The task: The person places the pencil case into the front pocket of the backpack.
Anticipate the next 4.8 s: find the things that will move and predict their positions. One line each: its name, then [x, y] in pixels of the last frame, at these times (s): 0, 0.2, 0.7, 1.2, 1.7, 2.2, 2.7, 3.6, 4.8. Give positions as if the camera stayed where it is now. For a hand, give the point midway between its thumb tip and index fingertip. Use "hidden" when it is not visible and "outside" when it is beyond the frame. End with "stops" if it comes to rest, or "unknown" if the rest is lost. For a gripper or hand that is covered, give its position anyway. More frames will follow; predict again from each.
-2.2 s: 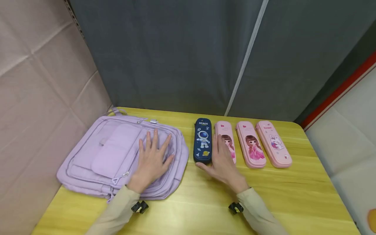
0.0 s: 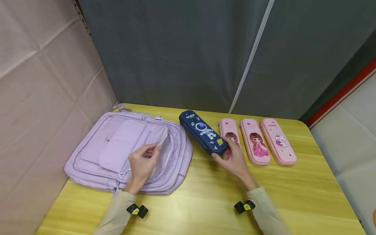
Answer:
navy astronaut pencil case: [203, 133] [200, 138] [186, 150] [171, 158] [159, 160] [152, 159] [146, 157] stops
left hand: [156, 147] [154, 145] [145, 136] [139, 131] [137, 130] [132, 128] [127, 126] stops
right hand: [217, 146] [217, 151] [205, 160] [189, 163] [173, 163] [165, 161] [157, 159] [158, 154] [229, 144]

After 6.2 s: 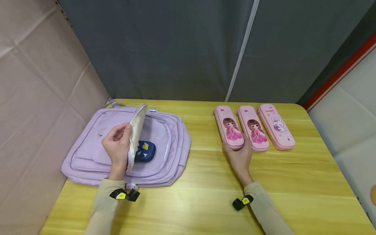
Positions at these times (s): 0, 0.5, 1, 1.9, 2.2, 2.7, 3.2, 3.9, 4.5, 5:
pink princess pencil case: [229, 127] [222, 124] [211, 124] [187, 127] [177, 130] [166, 131] [159, 130] [153, 130] [151, 131] [154, 131]
right hand: [234, 140] [229, 136] [220, 136] [204, 137] [196, 137] [184, 133] [175, 131] [167, 132] [163, 133] [188, 127]

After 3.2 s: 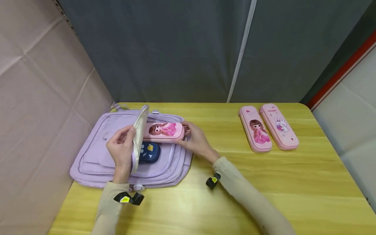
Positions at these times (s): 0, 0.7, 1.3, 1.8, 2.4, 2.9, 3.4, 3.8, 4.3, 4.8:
pink princess pencil case: [161, 132] [154, 131] [153, 132] [156, 131] stops
pink princess pencil case: [256, 129] [256, 129] [256, 129] [256, 129] [256, 129] [256, 129] [255, 127] [255, 126] [253, 126] [240, 122]
right hand: [176, 133] [169, 133] [165, 135] [189, 128] [219, 124] [239, 127] [263, 130] [261, 138] [261, 139] [251, 134]

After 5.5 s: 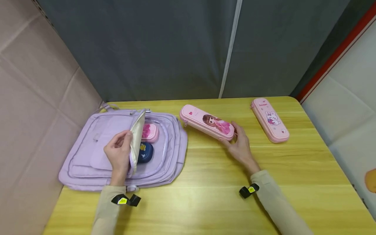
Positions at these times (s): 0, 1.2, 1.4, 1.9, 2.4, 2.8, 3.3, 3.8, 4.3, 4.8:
pink princess pencil case: [207, 123] [162, 143] [160, 142] [152, 144] [148, 145] stops
left hand: [128, 132] [118, 123] [118, 121] [123, 121] [124, 121] [125, 122] [127, 125] stops
right hand: [226, 130] [185, 144] [183, 144] [171, 145] [165, 148] [157, 148] [152, 149] [160, 146] [179, 139] [203, 133]

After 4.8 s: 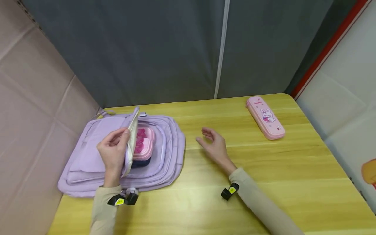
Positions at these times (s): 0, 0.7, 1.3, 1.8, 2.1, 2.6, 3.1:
pink unicorn pencil case: [266, 117] [266, 117] [264, 117] [266, 116] [266, 116] [261, 114] [238, 112]
right hand: [200, 133] [245, 122] [271, 120] [278, 128] [277, 129] [273, 126] [252, 123]

